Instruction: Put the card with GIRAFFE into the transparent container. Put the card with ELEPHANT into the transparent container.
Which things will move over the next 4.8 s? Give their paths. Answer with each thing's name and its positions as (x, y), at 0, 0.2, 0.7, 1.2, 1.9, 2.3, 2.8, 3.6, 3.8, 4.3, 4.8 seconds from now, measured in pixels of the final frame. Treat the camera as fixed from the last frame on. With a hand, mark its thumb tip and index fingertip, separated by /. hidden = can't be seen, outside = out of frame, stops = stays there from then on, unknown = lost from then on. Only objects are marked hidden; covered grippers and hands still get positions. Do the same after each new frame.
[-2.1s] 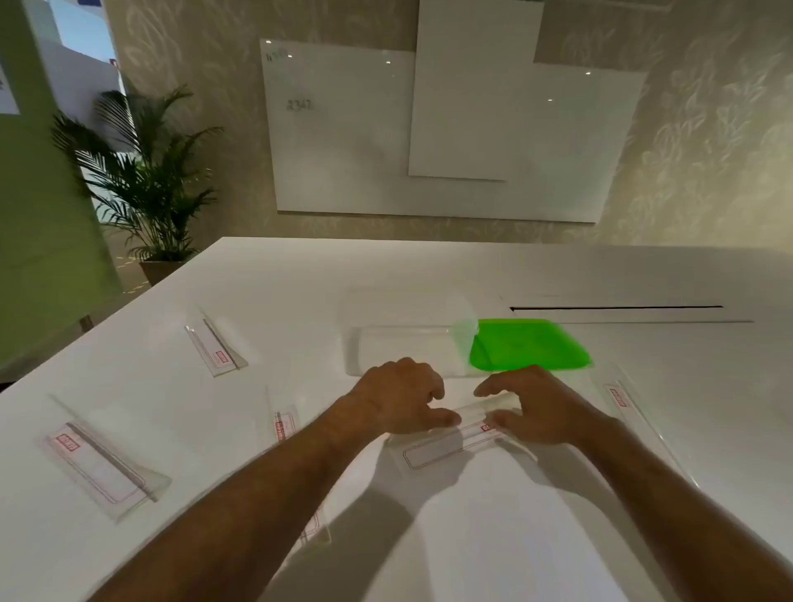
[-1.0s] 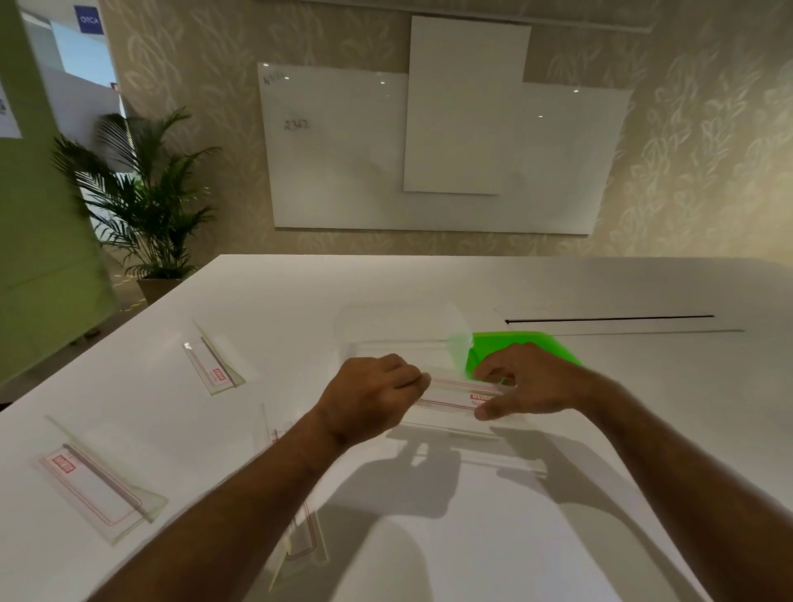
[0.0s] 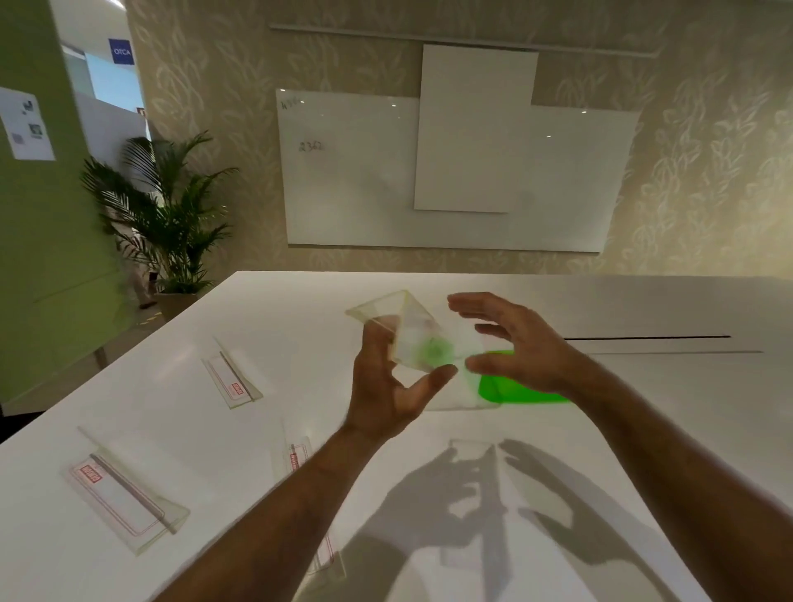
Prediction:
clear card holder labelled GIRAFFE: (418, 333) (404, 331) (419, 330) (414, 329) (411, 345) (411, 365) stops
left hand: (447, 367)/(414, 317) (448, 362)/(418, 312) (388, 331)/(350, 299) (383, 335)/(371, 307) (380, 351)/(379, 330) (379, 370)/(381, 346) (384, 367)/(385, 344) (405, 317)/(374, 264) (408, 319)/(376, 264) (490, 343)/(460, 282) (605, 395)/(567, 331)
right hand: (459, 365)/(445, 309) (439, 386)/(427, 312) (458, 369)/(449, 321) (453, 349)/(443, 315) (441, 354)/(432, 332) (441, 370)/(431, 349) (432, 365)/(426, 344) (436, 318)/(469, 269) (450, 327)/(486, 277) (541, 356)/(581, 307) (649, 395)/(708, 353)

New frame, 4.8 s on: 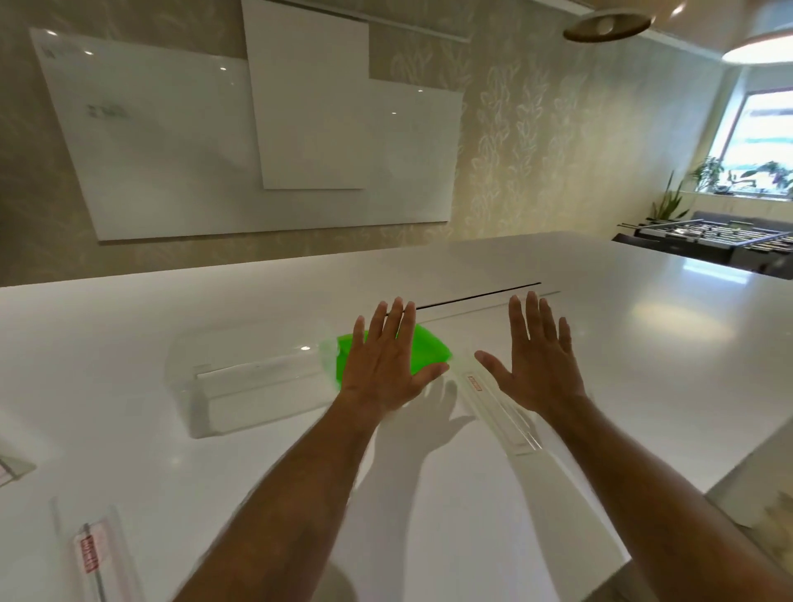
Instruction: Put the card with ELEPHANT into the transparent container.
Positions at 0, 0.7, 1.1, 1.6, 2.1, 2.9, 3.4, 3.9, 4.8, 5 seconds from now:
clear card holder labelled ELEPHANT: (498, 410) (486, 422) (452, 407) (423, 401) (421, 380) (398, 353) (373, 335) (338, 323) (258, 331) (261, 349)
left hand: (447, 361)/(410, 305) (487, 379)/(472, 398) (460, 374)/(435, 383) (415, 376)/(404, 377) (399, 373)/(413, 361) (382, 364)/(385, 324) (397, 348)/(359, 312) (338, 332)/(285, 300) (211, 348)/(213, 325) (216, 363)/(220, 343)
right hand: (483, 352)/(521, 304) (501, 412)/(496, 420) (466, 406)/(465, 414) (433, 388)/(431, 384) (452, 389)/(459, 355) (425, 362)/(426, 332) (403, 377)/(400, 312) (374, 364)/(373, 312) (303, 338)/(291, 304) (305, 346)/(294, 325)

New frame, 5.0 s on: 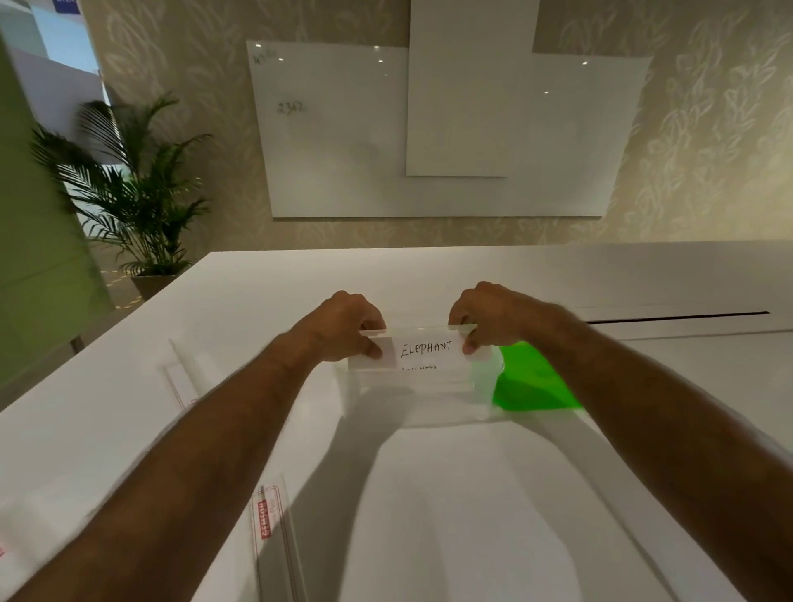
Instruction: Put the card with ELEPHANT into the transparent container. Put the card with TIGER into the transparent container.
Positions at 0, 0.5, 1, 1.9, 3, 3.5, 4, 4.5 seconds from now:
clear card holder labelled ELEPHANT: (416, 348) (416, 385) (418, 393) (415, 402) stops
clear card holder labelled TIGER: (274, 544) (274, 544) (274, 544) (274, 544) outside (307, 549) (381, 507) (401, 487)
left hand: (376, 356)/(380, 336) (370, 371)/(378, 372) (366, 386)/(375, 382) (357, 367)/(324, 291) (224, 495)/(249, 481) (229, 506)/(281, 435) (302, 499)/(327, 417) (329, 495)/(345, 432)
right hand: (464, 353)/(452, 328) (461, 374)/(449, 369) (461, 385)/(447, 375) (404, 350)/(440, 279) (251, 553)/(264, 557) (313, 480)/(311, 489) (384, 441)/(362, 454) (389, 461)/(391, 447)

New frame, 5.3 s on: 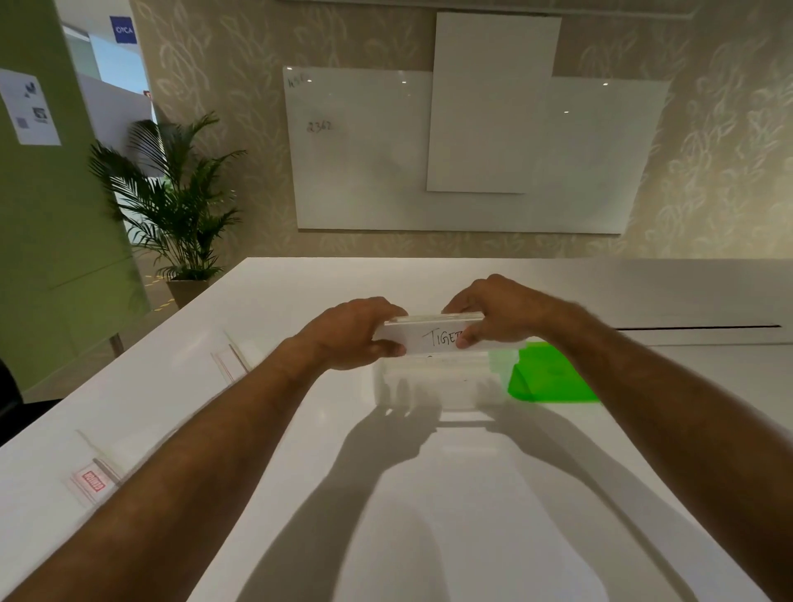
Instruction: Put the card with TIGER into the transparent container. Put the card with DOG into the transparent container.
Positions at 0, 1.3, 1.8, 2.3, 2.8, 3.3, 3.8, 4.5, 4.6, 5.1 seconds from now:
clear card holder labelled TIGER: (430, 334) (423, 356) (430, 356) stops
clear card holder labelled DOG: (232, 360) (232, 360) (232, 360) (232, 360) (232, 360) (232, 360) (232, 360) (238, 374) (243, 372) (269, 344)
left hand: (400, 347)/(408, 315) (399, 361)/(398, 340) (412, 332)/(408, 315) (379, 300)/(345, 253) (310, 318)/(265, 267) (228, 344)/(199, 293) (220, 368)/(248, 336) (226, 355)/(238, 349) (222, 353)/(232, 347) (246, 342)/(251, 329)
right hand: (458, 345)/(444, 317) (439, 364)/(433, 343) (431, 337)/(433, 319) (405, 294)/(433, 244) (352, 315)/(381, 262) (273, 335)/(299, 277) (243, 369)/(266, 358) (253, 375)/(268, 381) (252, 353)/(256, 364) (277, 369)/(274, 308)

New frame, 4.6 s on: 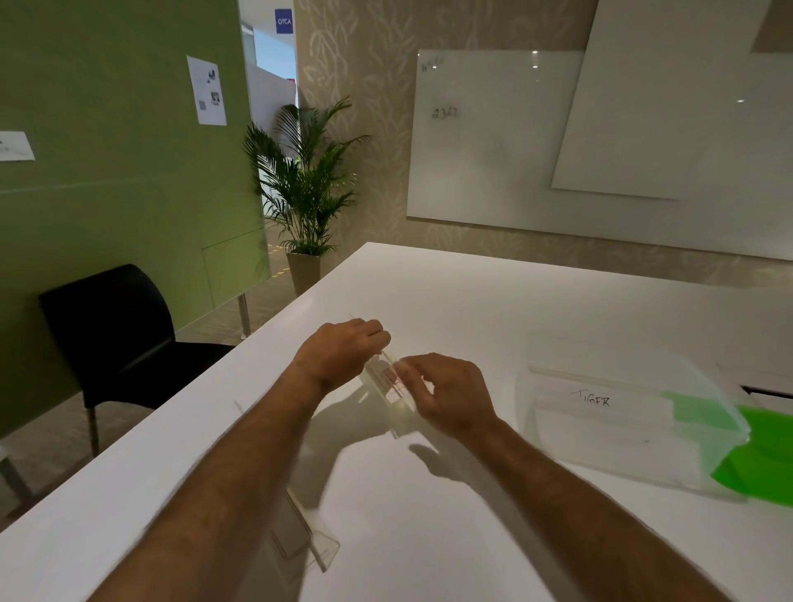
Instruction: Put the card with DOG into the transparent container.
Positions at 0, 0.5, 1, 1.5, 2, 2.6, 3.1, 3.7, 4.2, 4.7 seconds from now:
clear card holder labelled DOG: (387, 376) (427, 355) (467, 353) (528, 359) (574, 372) (629, 365) (638, 381) (632, 430) (631, 433) (627, 447)
left hand: (364, 349)/(375, 345) (402, 349)/(412, 336) (406, 339)/(440, 320) (511, 374)/(487, 325) (501, 356)/(490, 321) (562, 354)/(551, 320) (574, 376)/(566, 350) (551, 402)/(555, 399) (557, 404)/(561, 396) (611, 364)/(586, 295)
right hand: (405, 360)/(402, 370) (428, 383)/(435, 315) (488, 376)/(484, 319) (546, 385)/(538, 323) (640, 375)/(633, 348) (667, 392)/(657, 337) (682, 408)/(667, 379) (678, 431)/(659, 424) (662, 414)/(641, 399) (645, 351)/(680, 297)

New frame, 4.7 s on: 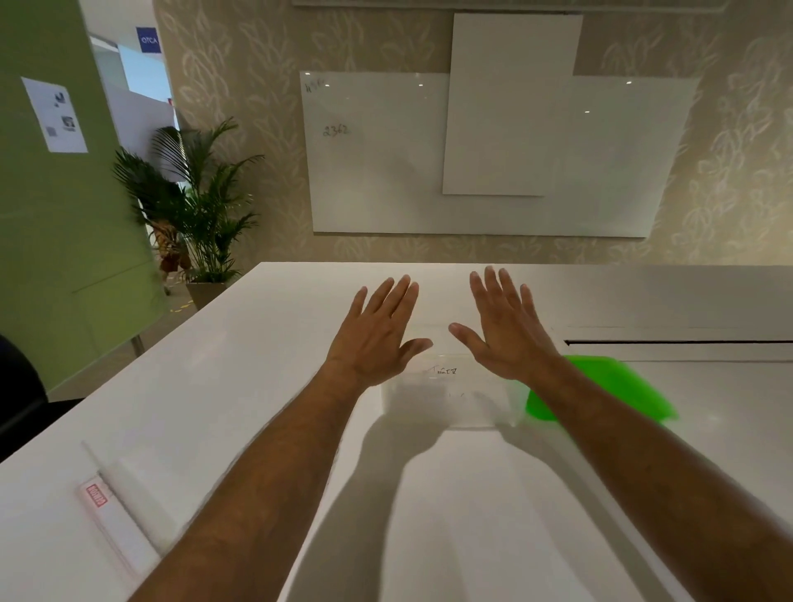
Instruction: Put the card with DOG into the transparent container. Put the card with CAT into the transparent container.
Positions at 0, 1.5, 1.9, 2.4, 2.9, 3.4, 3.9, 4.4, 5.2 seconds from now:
clear card holder labelled CAT: (120, 521) (120, 521) (120, 521) (150, 523) (199, 441) (202, 413) (242, 412) (271, 455) (362, 370)
left hand: (428, 339)/(409, 285) (145, 424)/(130, 369) (81, 490)/(132, 450) (106, 490)/(125, 481) (144, 460)/(154, 406) (204, 404)/(213, 405) (232, 394)/(259, 403) (259, 408)/(304, 419) (331, 381)/(317, 354)
right hand: (454, 323)/(477, 277) (176, 451)/(221, 361) (116, 534)/(165, 509) (148, 520)/(184, 482) (207, 485)/(243, 418) (204, 464)/(251, 395) (291, 410)/(265, 356) (321, 437)/(287, 394) (409, 395)/(401, 344)

